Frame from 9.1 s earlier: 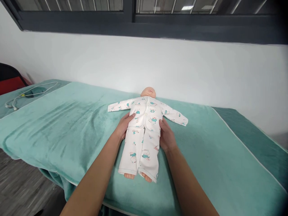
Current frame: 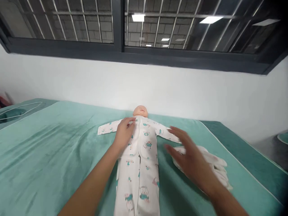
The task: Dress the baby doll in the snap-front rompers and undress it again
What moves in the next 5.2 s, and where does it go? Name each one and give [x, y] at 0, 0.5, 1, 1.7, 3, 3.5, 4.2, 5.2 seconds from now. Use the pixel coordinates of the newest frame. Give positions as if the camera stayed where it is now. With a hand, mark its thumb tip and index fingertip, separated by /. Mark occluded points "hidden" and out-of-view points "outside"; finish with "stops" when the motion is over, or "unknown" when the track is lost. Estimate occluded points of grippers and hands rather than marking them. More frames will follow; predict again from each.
left hand: [134, 121]/[137, 119] [139, 118]/[143, 116] [138, 118]/[143, 117] [138, 119]/[144, 119] [138, 123]/[140, 124] [138, 122]/[139, 128] [138, 124]/[140, 126] [141, 128]/[141, 133]
right hand: [168, 141]/[167, 128] [145, 121]/[145, 117] [145, 121]/[143, 118] [145, 121]/[142, 115] [147, 120]/[145, 117] [145, 119]/[141, 126] [143, 120]/[139, 126] [145, 119]/[144, 123]

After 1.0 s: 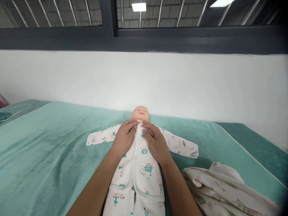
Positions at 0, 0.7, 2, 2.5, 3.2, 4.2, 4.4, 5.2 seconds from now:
white baby jacket with teal print: [137, 153] [137, 153] [136, 154] [134, 155] [134, 156] [133, 155] [133, 156] [132, 158]
left hand: [135, 125]/[142, 123] [135, 127]/[144, 126] [134, 133]/[138, 134] [135, 133]/[135, 142] [134, 135]/[138, 138] [138, 142]/[138, 150] [136, 158]/[136, 159] [134, 159]/[131, 159]
right hand: [145, 129]/[142, 125] [145, 130]/[140, 121] [148, 128]/[145, 124] [143, 129]/[139, 138] [141, 130]/[136, 138] [145, 129]/[142, 134] [144, 132]/[145, 144] [135, 149]/[139, 165]

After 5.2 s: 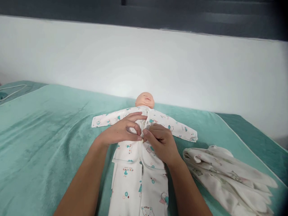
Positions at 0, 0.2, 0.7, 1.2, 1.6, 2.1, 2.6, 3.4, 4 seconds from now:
baby doll: [142, 145] [142, 145] [142, 145] [142, 145] [142, 145] [142, 145] [142, 145] [142, 145] [140, 138]
white baby jacket with teal print: [142, 137] [143, 138] [143, 136] [143, 136] [141, 136] [151, 133] [166, 136] [119, 132] [119, 132]
left hand: [143, 139]/[139, 139] [143, 139]/[141, 141] [143, 123]/[146, 121] [141, 119]/[133, 124] [127, 115]/[127, 112] [112, 114]/[116, 109] [128, 112]/[131, 108] [120, 112]/[125, 109] [117, 112]/[121, 109]
right hand: [145, 130]/[147, 144] [145, 130]/[146, 144] [150, 125]/[147, 131] [144, 130]/[143, 136] [146, 128]/[143, 122] [160, 120]/[159, 115] [162, 117]/[157, 112] [148, 106]/[142, 105] [126, 119]/[123, 116]

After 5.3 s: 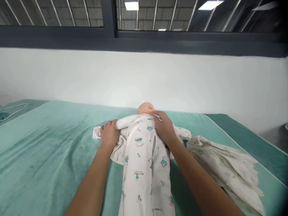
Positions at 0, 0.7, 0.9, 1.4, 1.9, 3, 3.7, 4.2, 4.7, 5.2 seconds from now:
baby doll: [145, 149] [149, 152] [146, 151] [141, 148] [136, 151] [134, 147] [134, 147] [131, 142] stops
white baby jacket with teal print: [119, 144] [173, 140] [175, 140] [169, 138] [172, 140] [170, 143] [167, 141] [164, 142] stops
white baby pants with teal print: [147, 173] [147, 173] [147, 173] [147, 173] [147, 173] [147, 173] [147, 173] [147, 173] [130, 171] [131, 179]
left hand: [117, 128]/[118, 122] [163, 126]/[162, 127] [166, 129]/[165, 126] [156, 119]/[159, 115] [148, 119]/[151, 114] [149, 118]/[152, 114] [154, 122]/[154, 118] [122, 119]/[124, 115] [129, 124]/[126, 121] [131, 126]/[130, 128]
right hand: [157, 116]/[152, 112] [171, 125]/[168, 120] [169, 124]/[166, 122] [174, 124]/[171, 119] [175, 123]/[175, 117] [174, 131]/[169, 123] [174, 124]/[171, 120] [161, 129]/[155, 117] [141, 123]/[140, 117] [130, 132]/[138, 124]

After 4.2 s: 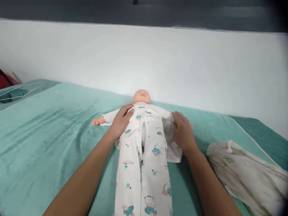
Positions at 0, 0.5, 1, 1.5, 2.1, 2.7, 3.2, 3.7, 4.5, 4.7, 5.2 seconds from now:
white baby pants with teal print: [143, 163] [144, 169] [144, 176] [143, 179] [143, 181] [140, 184] [139, 186] [139, 185] [138, 174] [138, 174] [136, 182]
left hand: [133, 110]/[135, 106] [140, 116]/[137, 112] [143, 119]/[141, 121] [144, 121]/[136, 123] [128, 137]/[122, 141] [118, 139]/[118, 143] [122, 150]/[121, 148] [114, 158]/[111, 163] [122, 155]/[119, 132] [120, 155]/[118, 141] [119, 190]/[117, 175]
right hand: [175, 126]/[170, 113] [155, 117]/[154, 110] [141, 126]/[150, 118] [148, 122]/[161, 130] [158, 151]/[155, 141] [160, 148]/[170, 157] [153, 171]/[158, 161] [157, 167]/[169, 176] [159, 155]/[153, 148] [159, 157]/[156, 151] [149, 197]/[153, 175]

